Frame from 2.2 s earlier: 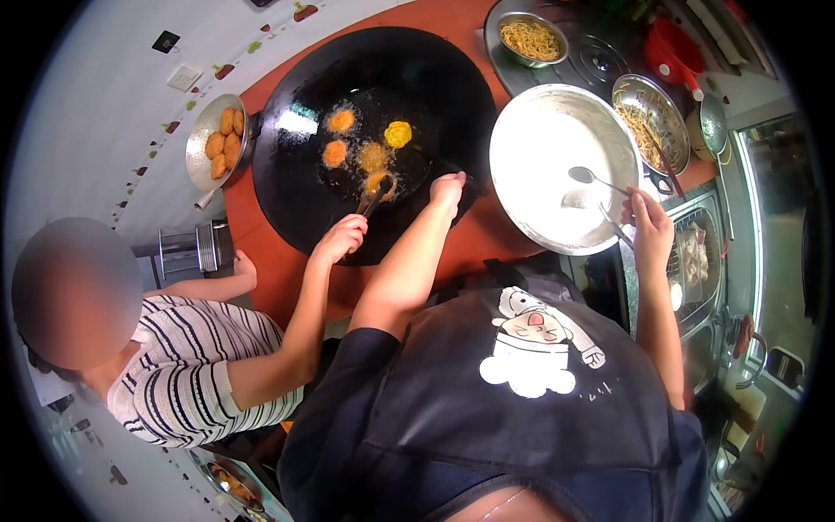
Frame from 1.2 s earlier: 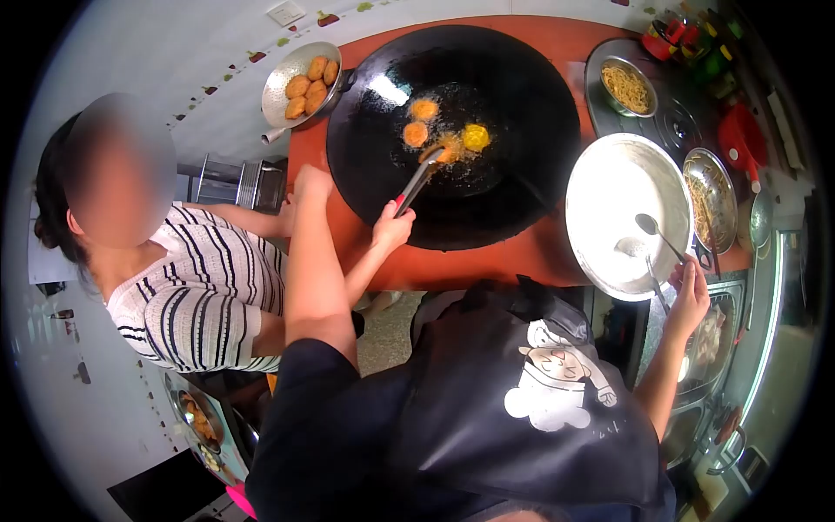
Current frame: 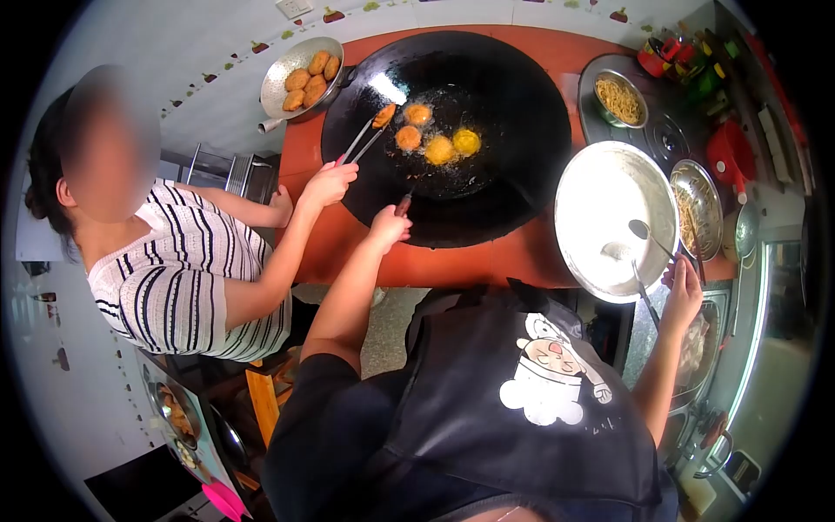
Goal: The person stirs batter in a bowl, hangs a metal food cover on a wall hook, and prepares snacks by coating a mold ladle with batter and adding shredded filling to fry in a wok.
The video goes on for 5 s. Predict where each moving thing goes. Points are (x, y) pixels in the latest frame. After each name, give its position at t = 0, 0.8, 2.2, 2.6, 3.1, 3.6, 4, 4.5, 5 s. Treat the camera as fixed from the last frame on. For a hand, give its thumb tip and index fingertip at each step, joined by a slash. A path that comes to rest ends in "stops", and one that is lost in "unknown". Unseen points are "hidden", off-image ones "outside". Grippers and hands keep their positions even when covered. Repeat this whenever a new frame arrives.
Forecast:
long-handled black mold ladle: (408, 191) (441, 229) (622, 248) (668, 272) (666, 261) (653, 258) stops
small metal spoon: (655, 241) (648, 242) (664, 263) (677, 244) (659, 230) (652, 225) (647, 202) (646, 199) (654, 205)
left hand: (410, 217)/(407, 215) (424, 274)/(414, 277) (506, 324)/(505, 331) (562, 327)/(555, 330) (561, 305)/(550, 327) (549, 294)/(540, 317) (542, 293)/(535, 318) (536, 293)/(526, 320) (529, 291)/(522, 315)
right hand: (683, 260)/(677, 254) (663, 259)/(662, 252) (672, 279)/(672, 271) (691, 258)/(689, 254) (680, 236)/(673, 235) (677, 234)/(670, 233) (671, 218)/(666, 215) (668, 223)/(665, 219) (675, 230)/(673, 225)

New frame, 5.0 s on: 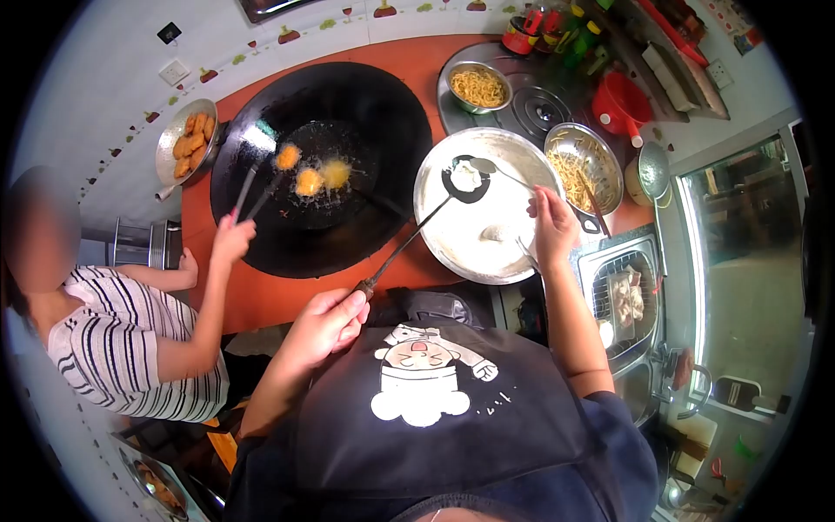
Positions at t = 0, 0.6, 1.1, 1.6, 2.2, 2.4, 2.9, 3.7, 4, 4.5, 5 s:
long-handled black mold ladle: (416, 231) (423, 227) (427, 224) (431, 226) (435, 227) (437, 228) (433, 226) (434, 220) (439, 220) (437, 222) (431, 227)
small metal spoon: (506, 176) (510, 184) (514, 188) (520, 177) (523, 181) (519, 180) (515, 183) (521, 177) (526, 171) (529, 187) (521, 188)
right hand: (537, 193)/(534, 188) (534, 197)/(533, 190) (545, 203)/(544, 199) (550, 192)/(546, 189) (559, 190)/(553, 189) (552, 185)/(546, 183) (549, 183)/(543, 182) (557, 184)/(551, 183) (560, 180)/(554, 179) (562, 197)/(557, 195) (558, 197)/(552, 195)

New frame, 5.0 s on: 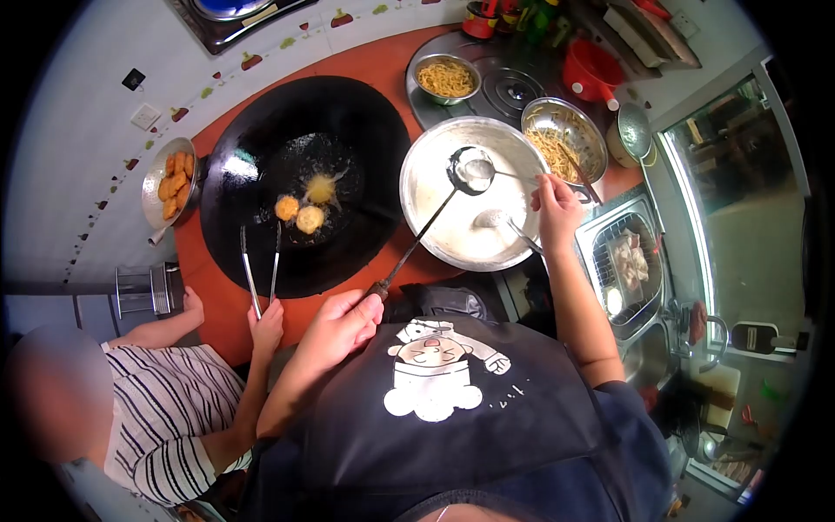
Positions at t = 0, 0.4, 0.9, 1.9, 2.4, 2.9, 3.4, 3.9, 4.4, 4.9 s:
long-handled black mold ladle: (423, 232) (430, 232) (428, 234) (432, 233) (438, 227) (455, 220) (476, 200) (503, 196) (496, 201) (499, 203)
small metal spoon: (506, 175) (515, 176) (510, 187) (520, 206) (543, 199) (539, 215) stops
pair of brown chopsticks: (579, 172) (579, 172) (579, 172) (579, 172) (579, 172) (579, 172) (586, 176) (598, 140) (604, 167) (613, 156)
left hand: (376, 297)/(377, 320) (380, 295)/(381, 317) (377, 295)/(377, 317) (380, 299)/(381, 320) (392, 293)/(393, 313) (420, 283)/(422, 308) (443, 271)/(446, 296) (484, 255)/(478, 286) (474, 261)/(471, 290) (476, 260)/(473, 287)
right hand: (544, 177)/(538, 176) (554, 184)/(549, 188) (542, 199)/(538, 202) (550, 207)/(546, 210) (578, 207)/(575, 206) (557, 222)/(556, 216) (594, 207)/(600, 187) (599, 132)/(598, 134) (608, 155)/(604, 159) (614, 144)/(612, 150)

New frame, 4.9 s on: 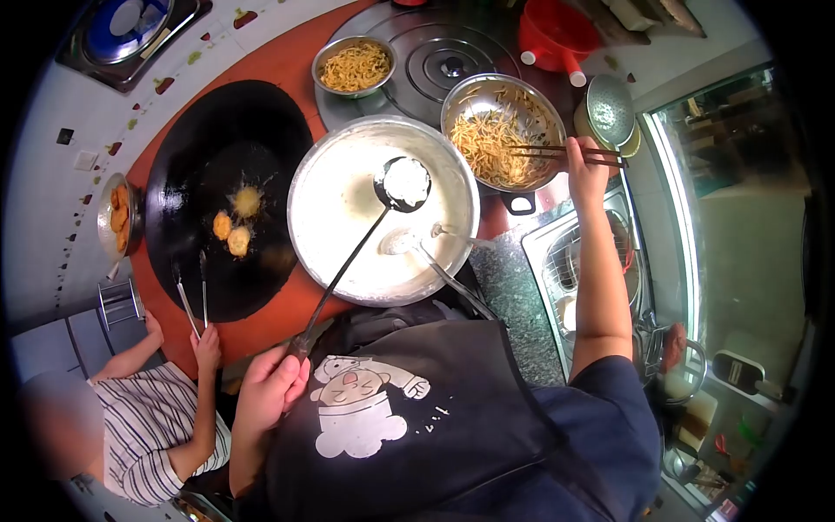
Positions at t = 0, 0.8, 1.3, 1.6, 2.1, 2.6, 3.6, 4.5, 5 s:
long-handled black mold ladle: (346, 266) (343, 269) (347, 276) (344, 276) (339, 273) (336, 271) (328, 282) (301, 284) (303, 279)
pair of brown chopsticks: (568, 153) (546, 149) (534, 155) (549, 150) (540, 154) (552, 156) (523, 140) (463, 146) (452, 146)
clump of shredded filling: hidden hidden hidden hidden hidden (503, 160) (452, 152) (392, 176) (385, 174)
left hand: (295, 356)/(306, 375) (299, 363)/(306, 382) (301, 363)/(307, 384) (299, 367)/(304, 386) (294, 364)/(298, 385) (292, 362)/(295, 383) (290, 351)/(293, 373) (269, 360)/(274, 377) (264, 361)/(275, 380)
right hand: (567, 139)/(566, 146) (549, 135)/(547, 142) (520, 160)/(524, 156) (541, 139)/(540, 145) (526, 157)/(532, 154) (561, 140)/(559, 150) (543, 122)/(541, 131) (476, 118)/(475, 130) (470, 120)/(469, 131)

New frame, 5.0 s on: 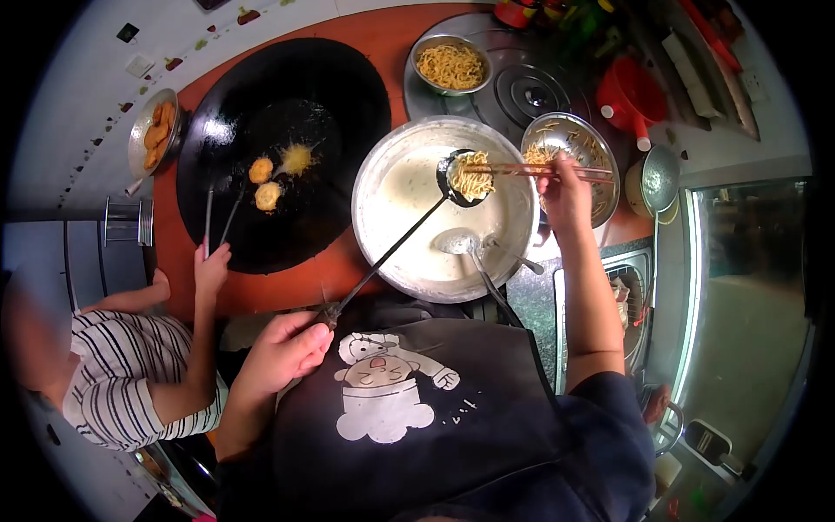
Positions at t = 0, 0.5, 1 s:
pair of brown chopsticks: (536, 171) (547, 186) (544, 186)
right hand: (563, 154)/(558, 164) (549, 175)/(549, 181) (544, 178)/(545, 182)

